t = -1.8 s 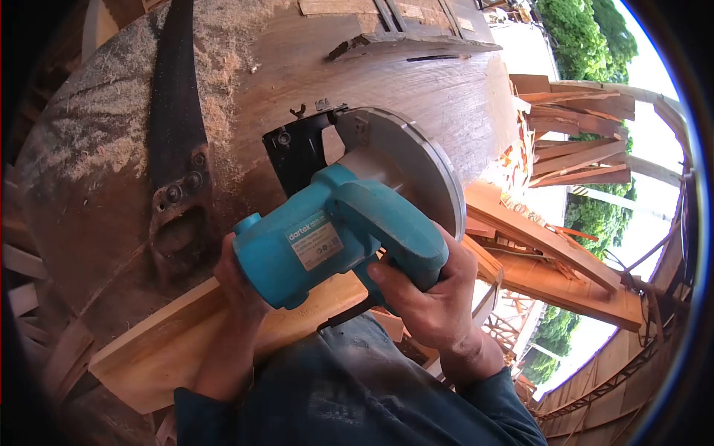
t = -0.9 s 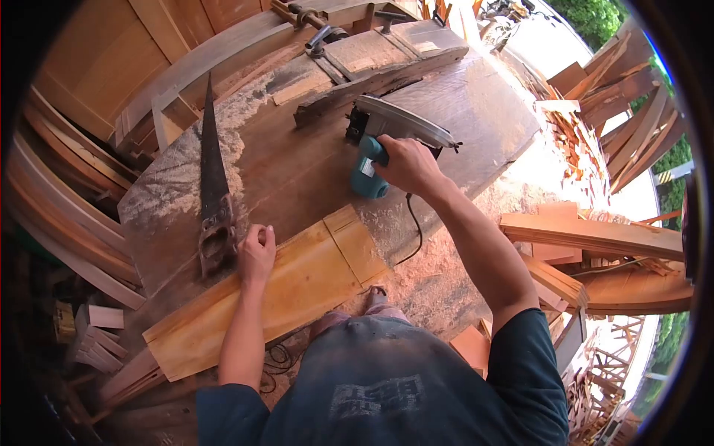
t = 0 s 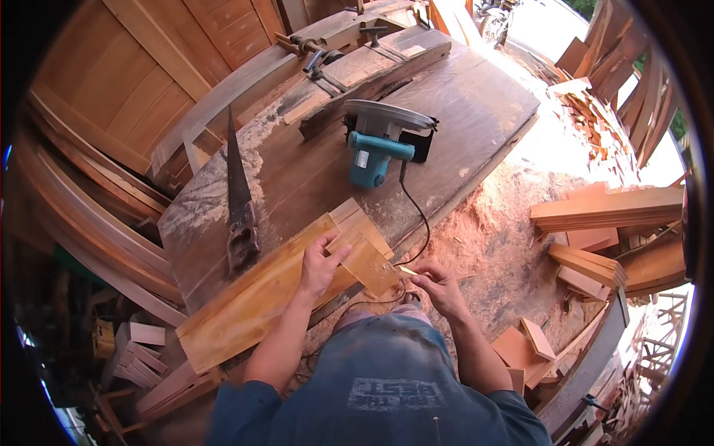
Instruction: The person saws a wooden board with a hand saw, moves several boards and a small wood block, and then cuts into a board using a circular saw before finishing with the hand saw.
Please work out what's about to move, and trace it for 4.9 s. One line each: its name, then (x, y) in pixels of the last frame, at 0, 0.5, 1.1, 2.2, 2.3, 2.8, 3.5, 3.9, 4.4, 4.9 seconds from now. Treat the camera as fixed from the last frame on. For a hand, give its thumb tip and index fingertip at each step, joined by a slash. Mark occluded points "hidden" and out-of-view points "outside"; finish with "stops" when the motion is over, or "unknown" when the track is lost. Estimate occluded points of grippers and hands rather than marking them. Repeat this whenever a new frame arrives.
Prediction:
teal circular saw: (382, 142) (382, 142) (382, 142) (382, 142) (382, 142) (382, 142) (415, 184) (437, 321) (354, 328) (347, 320)
long yellow wooden board: (279, 290) (279, 290) (279, 290) (262, 289) (257, 290) (281, 301) stops
flat rectangular wood offcut: (370, 265) (397, 325) hidden hidden hidden hidden hidden hidden hidden hidden
thin wood sliver: (407, 271) (409, 309) hidden hidden hidden hidden hidden hidden hidden hidden
left hand: (350, 246)/(347, 238) (370, 322)/(372, 315) (262, 384)/(263, 388) (152, 340)/(159, 334) (153, 329)/(160, 326) (216, 300)/(197, 294) (313, 263)/(287, 239) (328, 285)/(323, 276) (318, 286)/(294, 235) (316, 284)/(296, 236)
right hand: (413, 279)/(410, 266) (407, 317)/(397, 311) (562, 189)/(556, 188) (336, 230)/(356, 224) (331, 225)/(355, 228) (362, 199)/(369, 183) (398, 189)/(396, 176) (420, 349)/(430, 334) (332, 350)/(348, 333) (323, 340)/(335, 334)

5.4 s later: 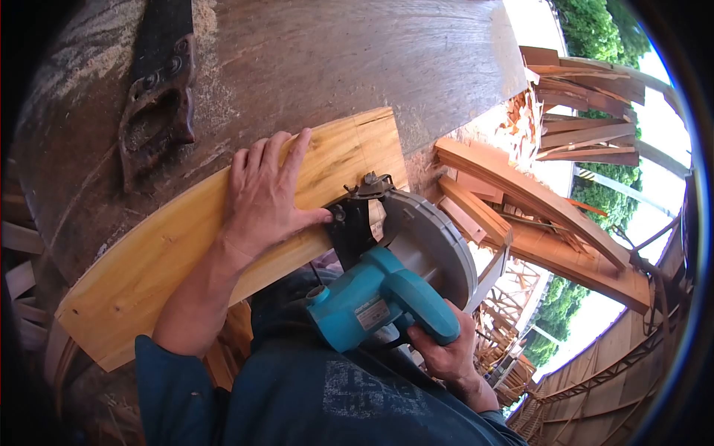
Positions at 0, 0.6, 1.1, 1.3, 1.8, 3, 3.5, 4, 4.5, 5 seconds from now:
teal circular saw: (385, 279) (381, 277) (380, 275) (380, 272) (377, 262) (371, 231) (365, 212) (359, 192) (355, 175) (353, 162)
long yellow wooden board: (215, 236) (210, 236) (211, 235) (211, 234) (207, 236) (197, 229) (186, 216) (176, 208) (167, 197) (164, 189)
left hand: (321, 215)/(306, 129) (320, 215)/(306, 129) (318, 212)/(301, 127) (317, 208)/(296, 126) (310, 195)/(295, 128) (297, 148)/(286, 131) (259, 133)/(266, 142) (235, 130)/(257, 141) (204, 124)/(246, 146) (198, 126)/(239, 159)
right hand: (406, 331)/(416, 318) (406, 331)/(413, 314) (405, 330)/(412, 311) (406, 327)/(413, 309) (405, 318)/(412, 302) (402, 297)/(410, 278) (399, 282)/(408, 261) (396, 259)/(405, 239) (394, 245)/(402, 223) (387, 228)/(398, 205)

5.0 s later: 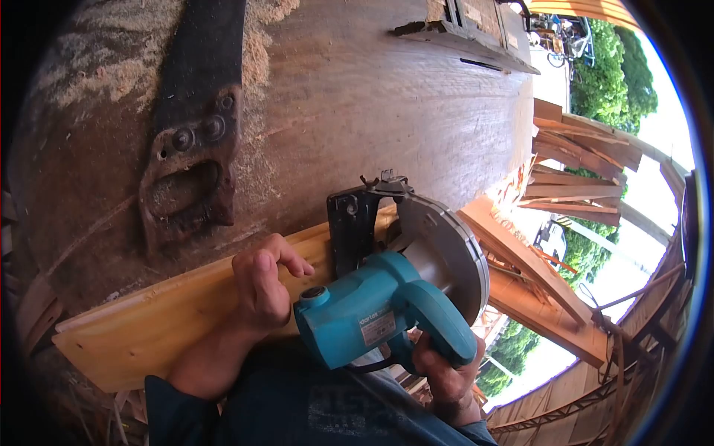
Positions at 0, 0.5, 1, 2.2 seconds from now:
teal circular saw: (390, 284) (393, 272) (482, 282) (507, 158)
long yellow wooden board: (223, 303) (220, 306) (243, 349) (323, 333)
flat rectangular wood offcut: hidden hidden (424, 274) (403, 255)
left hand: (264, 250)/(294, 271) (257, 254)/(291, 270) (298, 259)/(308, 240) (421, 245)/(415, 230)
right hand: (415, 356)/(423, 334) (421, 345)/(424, 320) (519, 327)/(521, 315) (404, 298)/(417, 273)

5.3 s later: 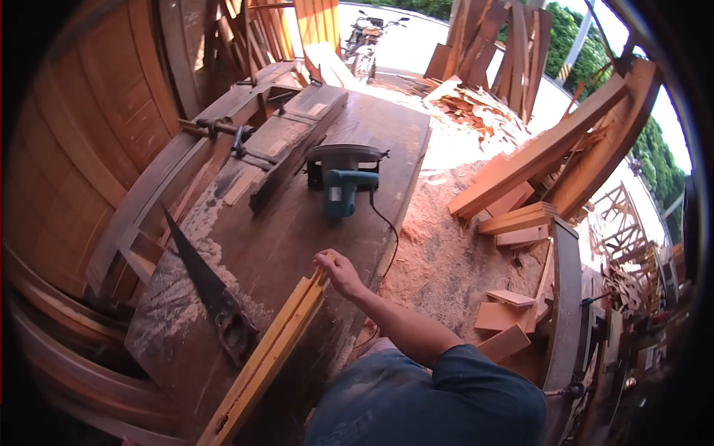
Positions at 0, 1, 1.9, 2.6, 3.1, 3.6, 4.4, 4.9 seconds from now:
long yellow wooden board: (266, 359) (277, 384) (288, 390) (291, 385) (293, 381) (300, 377) (293, 358) (295, 360)
hand saw with brown handle: (210, 288) (201, 260) (416, 329) (433, 339) (426, 333) (418, 330) (445, 343) (424, 331)
left hand: (118, 420)/(122, 422) (272, 333)/(254, 326) (310, 279)/(295, 292) (310, 279)/(296, 291) (309, 280)/(294, 291) (314, 280)/(297, 291) (306, 276)/(286, 287) (306, 277)/(290, 288)
right hand: (319, 256)/(315, 257) (332, 356)/(325, 323) (480, 371)/(475, 350) (494, 367)/(486, 353) (492, 363)/(486, 349) (485, 362)/(480, 347) (498, 372)/(496, 354) (487, 364)/(483, 349)

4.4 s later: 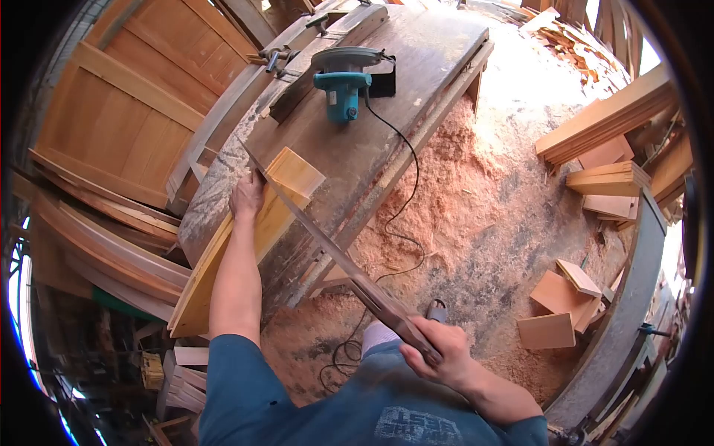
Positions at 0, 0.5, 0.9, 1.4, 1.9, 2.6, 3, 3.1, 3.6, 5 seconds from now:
long yellow wooden board: (232, 236) (230, 237) (229, 239) (229, 234) (220, 237) (214, 268) (214, 268) (214, 268) (205, 282) (204, 252)
hand saw with brown handle: (348, 268) (324, 240) (293, 213) (326, 236) (347, 225) (379, 229) (433, 182) (474, 169) (497, 183) (330, 210)
small wood strip: hidden hidden hidden (317, 204) (317, 204) (319, 197) (451, 121) (499, 98) hidden hidden
left hand: (260, 168)/(257, 179) (259, 169)/(257, 180) (259, 169)/(257, 180) (260, 169)/(258, 184) (276, 176)/(255, 187) (326, 204)/(321, 199) (425, 249)/(428, 242) (450, 162)/(436, 137) (321, 270)/(310, 241) (280, 187)/(258, 185)
right hand: (398, 352)/(406, 323) (376, 325)/(382, 300) (347, 286)/(355, 274) (385, 315)/(388, 298) (422, 307)/(423, 281) (460, 347)/(463, 317) (511, 322)/(502, 293) (540, 326)/(527, 295) (545, 298)/(531, 298) (388, 308)/(405, 274)

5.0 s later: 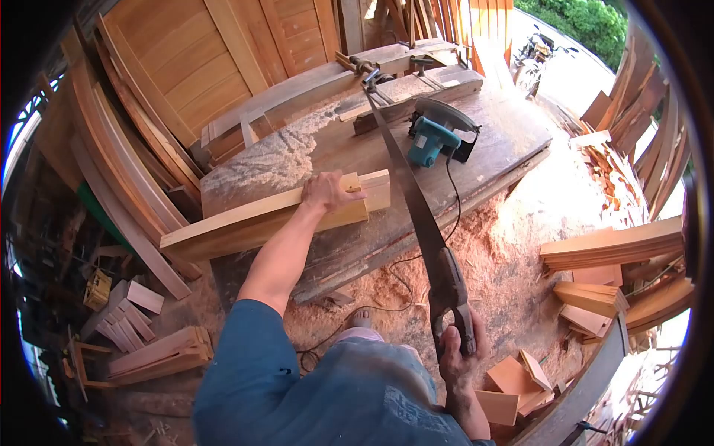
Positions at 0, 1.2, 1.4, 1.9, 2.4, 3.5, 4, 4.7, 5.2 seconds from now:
long yellow wooden board: (273, 221) (276, 222) (274, 224) (277, 221) (276, 225) (278, 225) (278, 223) (289, 223) (294, 219)
hand saw with brown handle: (432, 243) (393, 282) (402, 312) (411, 333) (412, 329) (388, 268) (384, 256) (398, 292) (406, 342)
left hand: (365, 198)/(338, 184) (356, 171)/(341, 178) (353, 170)/(341, 178) (355, 172)/(343, 179) (353, 171)/(341, 178) (354, 171)/(342, 176) (350, 174)/(340, 176) (364, 202)/(350, 175) (363, 198)/(351, 173)
right hand: (452, 329)/(465, 309) (409, 361)/(425, 336) (417, 389)/(433, 364) (422, 411)/(440, 385) (423, 393)/(440, 367) (406, 343)/(421, 320) (394, 332)/(411, 309) (403, 365)/(425, 339) (413, 410)/(436, 387)

